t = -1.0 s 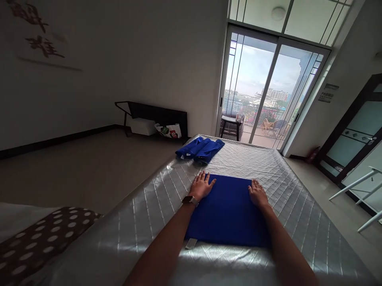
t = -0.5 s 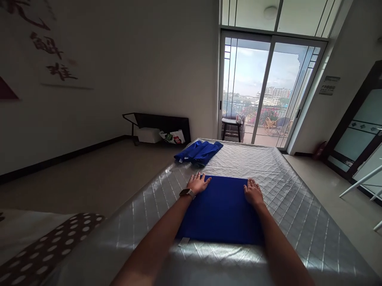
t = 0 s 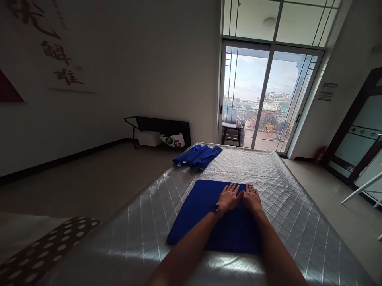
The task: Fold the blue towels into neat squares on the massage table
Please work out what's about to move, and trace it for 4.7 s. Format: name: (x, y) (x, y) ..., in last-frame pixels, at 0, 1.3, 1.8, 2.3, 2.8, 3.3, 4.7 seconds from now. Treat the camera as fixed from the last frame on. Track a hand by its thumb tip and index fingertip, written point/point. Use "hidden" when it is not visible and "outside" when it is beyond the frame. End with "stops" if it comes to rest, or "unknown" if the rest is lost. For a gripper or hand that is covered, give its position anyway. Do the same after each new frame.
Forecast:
left hand: (237, 194)/(236, 186) (223, 184)/(216, 178) (226, 191)/(221, 185) (210, 189)/(202, 182) (209, 189)/(202, 182) (228, 193)/(223, 184) (203, 204)/(197, 193)
right hand: (244, 191)/(246, 184) (243, 193)/(248, 187) (243, 194)/(247, 187) (244, 193)/(249, 186) (243, 200)/(248, 192) (242, 201)/(247, 192) (242, 215)/(248, 204)

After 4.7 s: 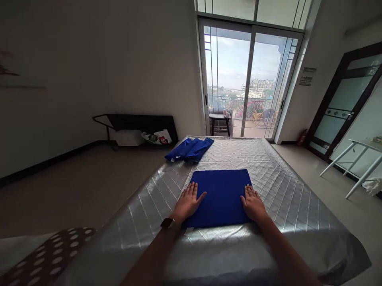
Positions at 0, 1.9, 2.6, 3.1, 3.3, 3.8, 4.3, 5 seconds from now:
right hand: (241, 195)/(245, 186) (241, 205)/(245, 194) (241, 206)/(246, 194) (242, 196)/(247, 187) (240, 187)/(245, 178) (241, 188)/(244, 180) (240, 188)/(244, 180) (238, 175)/(242, 169)

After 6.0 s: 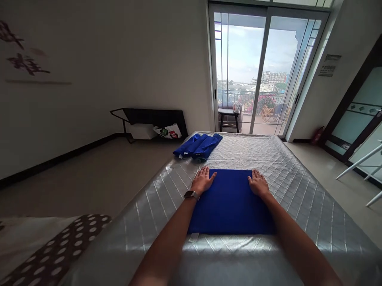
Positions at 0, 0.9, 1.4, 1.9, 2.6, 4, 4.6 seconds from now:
left hand: (214, 172)/(207, 167) (222, 172)/(216, 165) (233, 181)/(228, 175) (214, 180)/(206, 174) (247, 192)/(243, 181) (241, 204)/(235, 190) (211, 211)/(204, 197)
right hand: (249, 176)/(252, 170) (249, 181)/(254, 173) (250, 180)/(254, 173) (251, 185)/(254, 176) (250, 191)/(254, 181) (252, 208)/(255, 195) (252, 208)/(255, 195)

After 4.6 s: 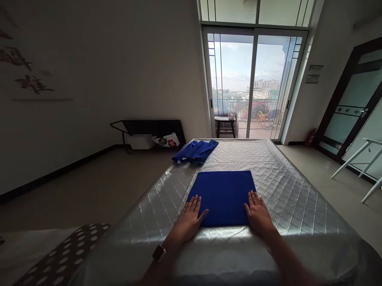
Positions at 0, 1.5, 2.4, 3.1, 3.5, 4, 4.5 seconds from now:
left hand: (208, 209)/(201, 197) (241, 187)/(237, 180) (208, 186)/(201, 180) (241, 175)/(238, 172) (208, 175)/(202, 171) unknown
right hand: (245, 203)/(248, 192) (245, 188)/(246, 180) (242, 175)/(246, 170) (243, 177)/(245, 170) (242, 175)/(246, 170) (242, 181)/(246, 174) (242, 181)/(246, 174)

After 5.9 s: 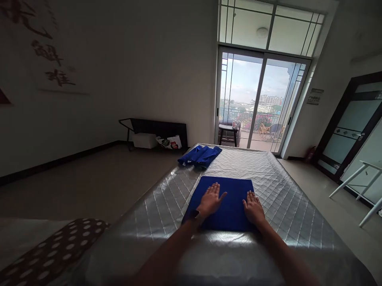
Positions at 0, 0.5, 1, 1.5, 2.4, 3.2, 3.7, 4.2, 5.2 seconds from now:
blue towel with white tag: (223, 202) (223, 202) (223, 202) (223, 202) (224, 202) (224, 199) (226, 195) (236, 201) (247, 161)
left hand: (225, 193)/(220, 185) (215, 204)/(210, 194) (205, 206)/(199, 196) (229, 213)/(227, 200) (186, 230)/(189, 218) (193, 229)/(192, 225) (185, 214)/(189, 213) (182, 181)/(192, 169) (230, 167)/(231, 169)
right hand: (243, 199)/(248, 192) (244, 199)/(248, 192) (246, 208)/(250, 198) (245, 212)/(249, 202) (250, 219)/(245, 217) (259, 215)/(255, 216) (263, 207)/(257, 205) (290, 188)/(286, 179) (269, 171)/(266, 171)

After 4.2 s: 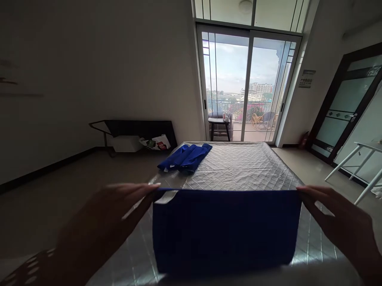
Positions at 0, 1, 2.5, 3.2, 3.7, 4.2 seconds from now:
blue towel with white tag: (226, 234) (242, 157) stops
blue towel with white tag: (187, 156) (187, 156) hidden (241, 231) (235, 245) (239, 245)
left hand: (143, 208)/(157, 189) (223, 166)/(224, 168) unknown
right hand: (301, 199)/(294, 187) (267, 166)/(263, 166) (265, 164)/(263, 164) (234, 240)/(240, 234) (238, 252)/(238, 244) (217, 277)/(210, 249)

